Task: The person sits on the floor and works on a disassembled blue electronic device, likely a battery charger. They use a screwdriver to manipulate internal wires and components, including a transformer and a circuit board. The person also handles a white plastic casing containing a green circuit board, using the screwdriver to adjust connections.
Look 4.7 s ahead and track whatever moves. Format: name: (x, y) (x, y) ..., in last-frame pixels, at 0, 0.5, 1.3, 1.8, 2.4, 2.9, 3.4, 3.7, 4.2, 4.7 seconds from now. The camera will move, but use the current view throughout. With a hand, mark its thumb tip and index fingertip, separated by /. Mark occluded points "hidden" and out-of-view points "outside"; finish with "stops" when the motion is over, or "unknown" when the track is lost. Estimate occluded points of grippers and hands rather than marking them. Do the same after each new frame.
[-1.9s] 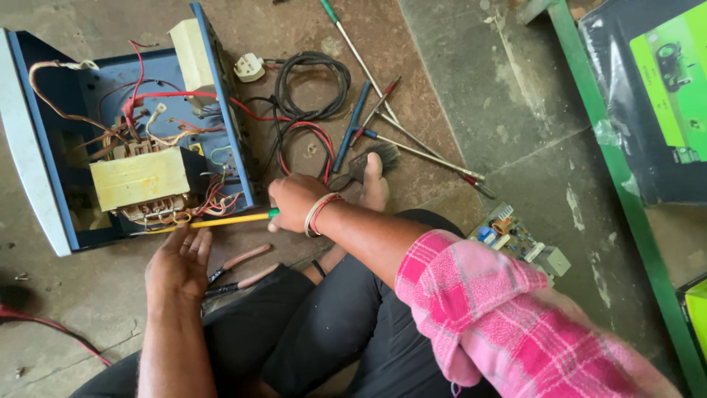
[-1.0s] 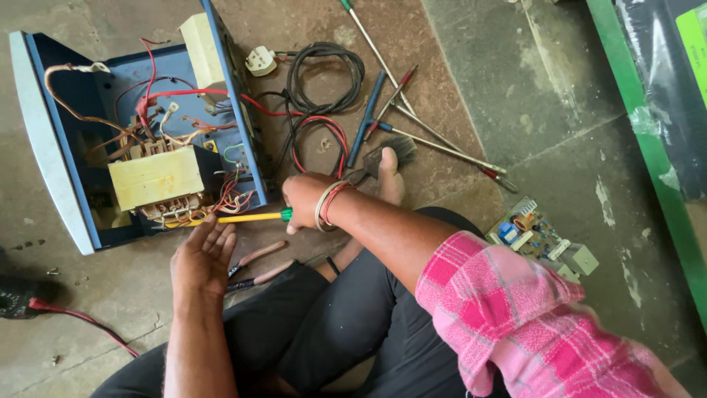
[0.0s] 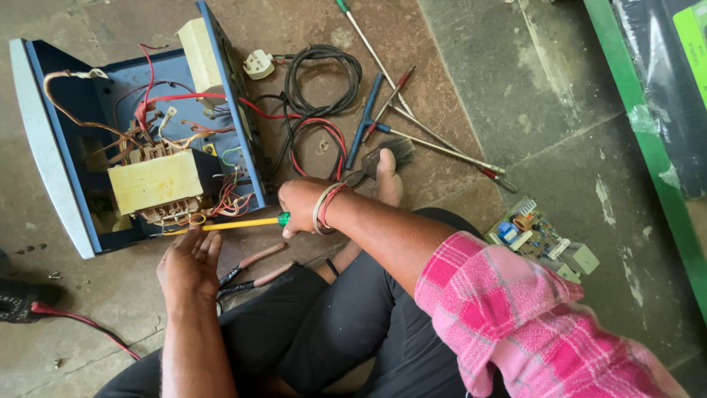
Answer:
right hand: (289, 238)/(293, 214) (277, 224)/(298, 213) (276, 225)/(292, 202) (278, 219)/(296, 209) (277, 220)/(301, 226) (276, 220)/(299, 226) (287, 231)/(296, 209) (277, 220)/(298, 210) (276, 221)/(292, 208) (284, 223)/(298, 208)

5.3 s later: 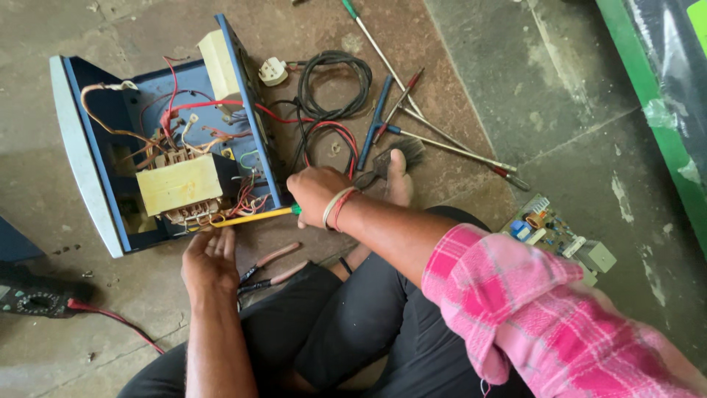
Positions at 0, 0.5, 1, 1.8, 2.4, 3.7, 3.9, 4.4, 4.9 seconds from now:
left hand: (206, 231)/(210, 226) (214, 226)/(221, 222) (216, 227)/(224, 225) (215, 228)/(224, 227) (214, 229)/(223, 228) (213, 230)/(222, 226) (215, 225)/(220, 220) (210, 228)/(213, 222) (210, 230)/(210, 223)
right hand: (305, 222)/(306, 197) (296, 232)/(310, 210) (300, 231)/(306, 203) (302, 233)/(310, 205) (302, 235)/(307, 207) (297, 230)/(302, 206) (295, 218)/(313, 206) (298, 221)/(319, 212) (292, 217)/(317, 218)

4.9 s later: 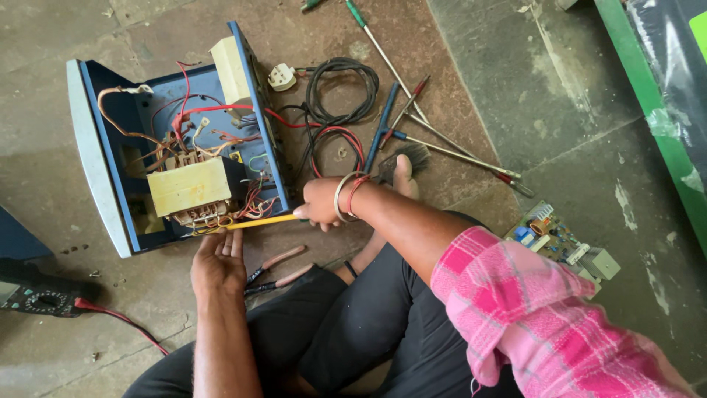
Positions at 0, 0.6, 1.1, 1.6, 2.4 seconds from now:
long yellow screwdriver with green handle: (264, 221) (265, 224) (264, 223) (267, 220) (299, 46)
left hand: (217, 232)/(217, 226) (217, 231)/(215, 222) (212, 229)/(212, 225) (213, 230)/(218, 226) (141, 211)/(130, 205)
right hand: (298, 220)/(322, 222) (306, 230)/(318, 210) (303, 233)/(314, 207) (309, 226)/(323, 205) (357, 78)/(360, 72)

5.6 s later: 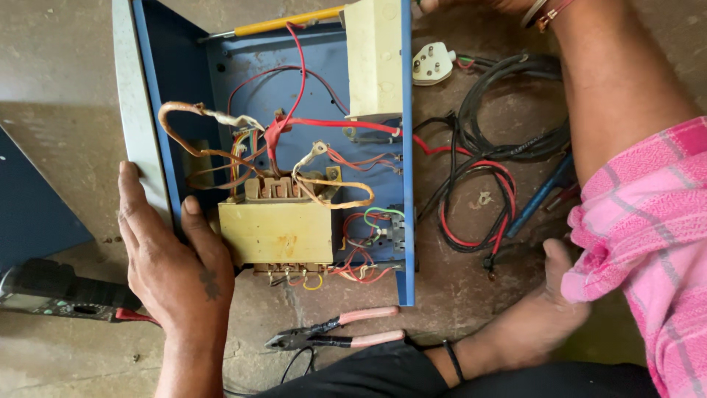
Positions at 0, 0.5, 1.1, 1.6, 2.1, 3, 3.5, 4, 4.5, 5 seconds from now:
left hand: (189, 202)/(122, 173) (191, 201)/(122, 172) (188, 204)/(119, 169) (186, 212)/(116, 174) (182, 211)/(113, 173) (182, 218)/(112, 183) (188, 217)/(117, 181) stops

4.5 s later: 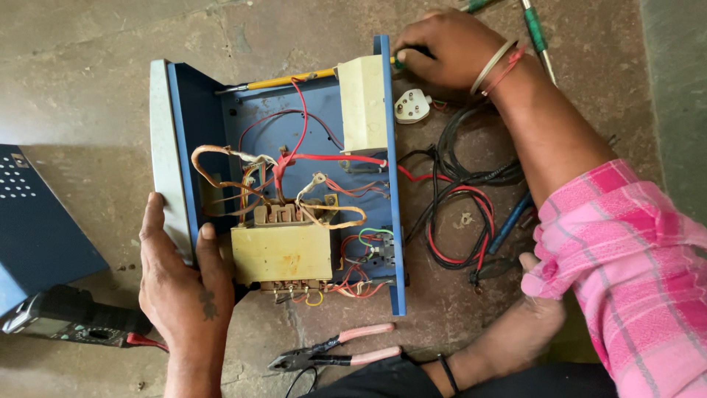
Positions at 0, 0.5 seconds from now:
right hand: (401, 59)/(399, 53) (392, 46)/(397, 43)

